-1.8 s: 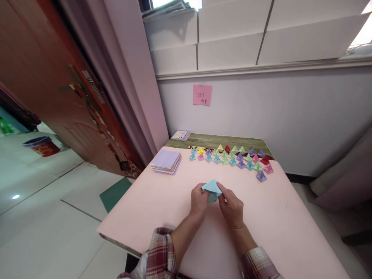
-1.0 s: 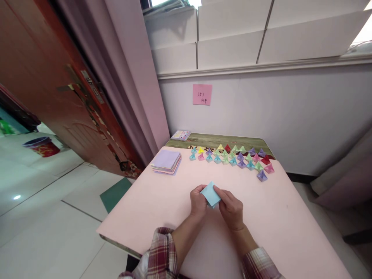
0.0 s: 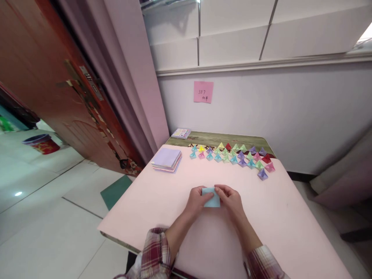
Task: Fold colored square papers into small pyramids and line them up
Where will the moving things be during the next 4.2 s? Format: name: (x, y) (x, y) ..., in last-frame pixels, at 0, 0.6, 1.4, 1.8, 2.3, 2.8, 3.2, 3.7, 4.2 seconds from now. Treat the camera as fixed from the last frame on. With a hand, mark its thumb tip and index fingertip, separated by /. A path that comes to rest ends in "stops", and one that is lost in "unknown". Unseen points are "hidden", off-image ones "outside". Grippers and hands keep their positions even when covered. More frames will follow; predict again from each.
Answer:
light blue origami paper: (211, 198) (205, 193) (212, 193) (211, 189) stops
left hand: (215, 194)/(211, 195) (202, 184)/(202, 186) (213, 190)/(210, 192) (207, 185)/(208, 190) (209, 190)/(209, 190) stops
right hand: (217, 188)/(215, 188) (210, 197)/(213, 203) (217, 188)/(217, 193) (216, 189)/(214, 193) (216, 190)/(219, 181) (215, 193)/(216, 184) (213, 194)/(214, 193) (215, 193)/(216, 184) (215, 193)/(215, 188)

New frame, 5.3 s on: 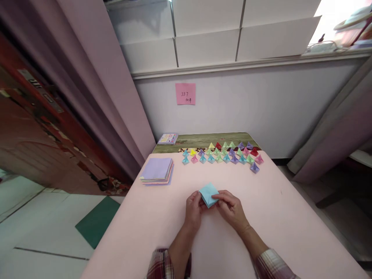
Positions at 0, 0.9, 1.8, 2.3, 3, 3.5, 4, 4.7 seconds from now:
light blue origami paper: (209, 195) (210, 195) (211, 198) (209, 198) (213, 205) (217, 203) (219, 208) (216, 205)
left hand: (202, 191)/(207, 195) (212, 199)/(208, 192) (213, 201)/(209, 196) (211, 198)/(207, 198) (217, 207)/(214, 192) (217, 204)/(217, 203) (219, 205)/(217, 210) (216, 201)/(214, 207)
right hand: (220, 201)/(213, 199) (217, 200)/(215, 192) (214, 202)/(210, 197) (218, 198)/(216, 200) (214, 203)/(215, 204) (216, 200)/(219, 202) (220, 197)/(223, 201) (216, 198)/(219, 205)

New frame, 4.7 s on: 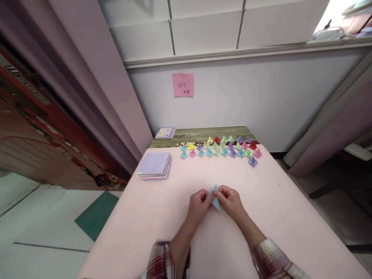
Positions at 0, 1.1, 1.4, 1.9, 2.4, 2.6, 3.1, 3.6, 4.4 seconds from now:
light blue origami paper: (214, 198) (215, 192) (217, 187) (215, 189) (212, 189) (213, 187) (215, 191) stops
left hand: (214, 195)/(212, 201) (210, 189)/(210, 194) (217, 190)/(218, 190) (216, 189)/(215, 189) (215, 187)/(215, 187) (214, 187)/(216, 190) (216, 191)/(217, 190) (218, 191)/(218, 191) (216, 195)/(219, 190)
right hand: (214, 192)/(217, 198) (217, 190)/(215, 193) (220, 189)/(217, 188) stops

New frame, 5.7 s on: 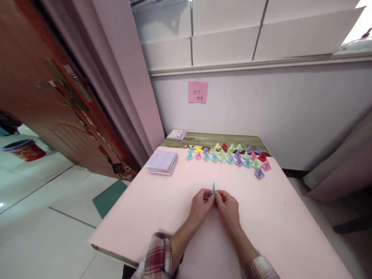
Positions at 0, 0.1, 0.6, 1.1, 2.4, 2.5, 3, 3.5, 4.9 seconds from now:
right hand: (216, 191)/(213, 193) (216, 192)/(213, 194) (216, 192)/(213, 193) (216, 192)/(213, 193) (218, 194)/(215, 193) (218, 194)/(216, 193) (220, 196)/(216, 194) (220, 199)/(217, 197) (213, 198)/(214, 202)

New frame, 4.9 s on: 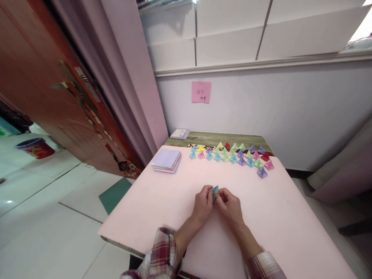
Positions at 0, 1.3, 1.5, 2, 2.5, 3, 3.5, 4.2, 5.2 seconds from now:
left hand: (214, 193)/(216, 191) (214, 195)/(218, 183) (214, 195)/(215, 184) (214, 194)/(219, 190) (213, 194)/(215, 197) (215, 193)/(216, 197) (210, 193)/(215, 193) (214, 193)/(212, 195) (214, 193)/(214, 201)
right hand: (216, 195)/(217, 198) (219, 195)/(215, 197) (219, 195)/(216, 192) (222, 195)/(219, 187) (219, 197)/(216, 188) (222, 197)/(215, 188) (222, 197)/(213, 189) (216, 192)/(215, 194) (219, 192)/(218, 195)

